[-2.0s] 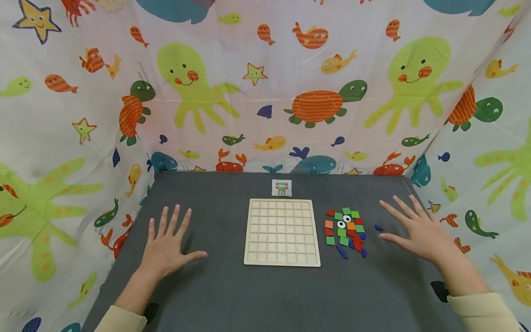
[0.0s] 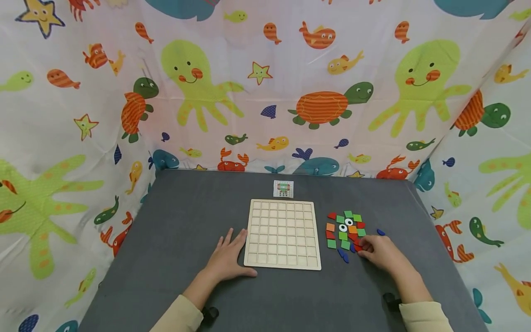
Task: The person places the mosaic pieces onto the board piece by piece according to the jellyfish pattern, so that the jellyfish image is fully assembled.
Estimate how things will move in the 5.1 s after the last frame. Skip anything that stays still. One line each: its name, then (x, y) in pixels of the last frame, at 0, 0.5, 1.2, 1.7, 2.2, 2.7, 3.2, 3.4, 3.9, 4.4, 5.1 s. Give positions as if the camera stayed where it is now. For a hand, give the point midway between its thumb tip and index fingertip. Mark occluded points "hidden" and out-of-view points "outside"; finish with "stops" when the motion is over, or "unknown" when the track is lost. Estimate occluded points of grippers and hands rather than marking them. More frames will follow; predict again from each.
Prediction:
red quarter-circle mosaic piece: (358, 247) (360, 245) (361, 248) (359, 245) (359, 244) (343, 228) (321, 218) (315, 215) (301, 211) (299, 214) (299, 215)
right hand: (359, 250) (361, 240) (358, 249) (359, 249) (358, 245) (343, 227) (321, 218) (314, 215) (301, 213) stops

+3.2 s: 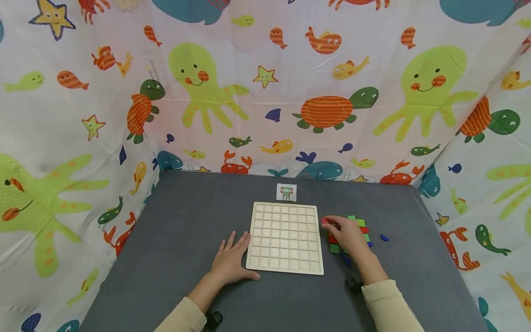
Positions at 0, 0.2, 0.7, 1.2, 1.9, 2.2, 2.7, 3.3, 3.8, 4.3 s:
red quarter-circle mosaic piece: (324, 221) (318, 219) (304, 215) (302, 217) stops
right hand: (324, 222) (317, 219) (304, 216) (301, 218) (301, 218) (303, 218) (324, 214) (355, 216) (359, 222) (361, 220)

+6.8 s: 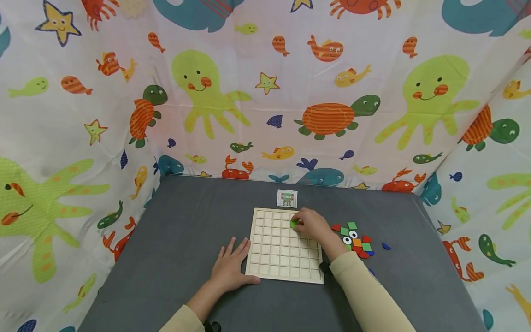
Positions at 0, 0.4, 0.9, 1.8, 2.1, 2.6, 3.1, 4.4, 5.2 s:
green square mosaic piece: (352, 225) (352, 225) (352, 225) (352, 225) (351, 226) (354, 224) (340, 219) (293, 219) (286, 223)
right hand: (293, 224) (298, 221) (324, 218) (354, 223) (353, 226) (353, 223) (340, 219) (293, 219) (286, 224)

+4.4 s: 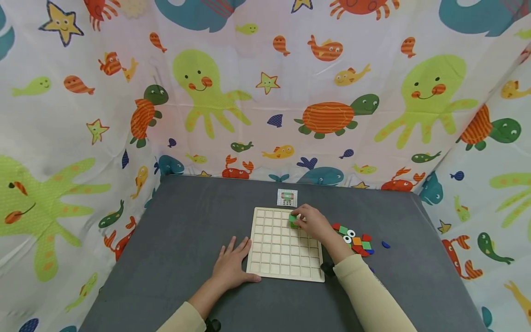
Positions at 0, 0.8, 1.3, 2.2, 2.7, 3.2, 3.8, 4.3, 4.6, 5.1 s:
green square mosaic piece: (343, 230) (343, 230) (343, 230) (343, 230) (343, 230) (343, 229) (344, 227) (338, 222) (330, 219) (317, 217)
right hand: (294, 218) (286, 223) (292, 219) (328, 220) (340, 226) (344, 229) (345, 229) (340, 223) (331, 220) (319, 218)

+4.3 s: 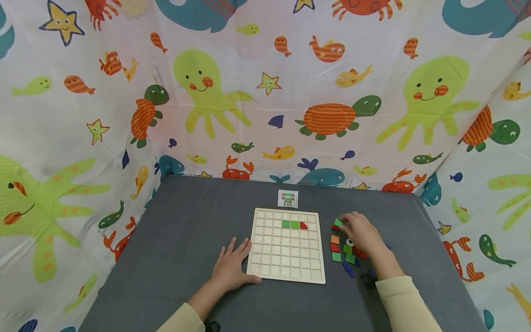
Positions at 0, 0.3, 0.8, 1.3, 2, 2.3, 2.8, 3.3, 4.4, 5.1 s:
green square mosaic piece: (339, 223) (331, 220) (318, 219) (303, 217) (284, 219) (279, 220) stops
right hand: (340, 224) (332, 221) (320, 219) (306, 218) (287, 220) (282, 221) (280, 223) (279, 221) (316, 218) (334, 223)

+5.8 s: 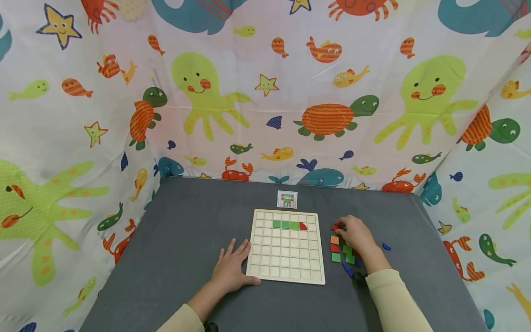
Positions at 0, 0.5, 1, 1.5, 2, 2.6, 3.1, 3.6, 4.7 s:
red quarter-circle mosaic piece: (335, 227) (327, 222) (310, 218) (293, 218) (282, 217) (270, 220) stops
right hand: (336, 228) (327, 223) (310, 219) (294, 218) (282, 219) (271, 220) (269, 223) (273, 217) (316, 222)

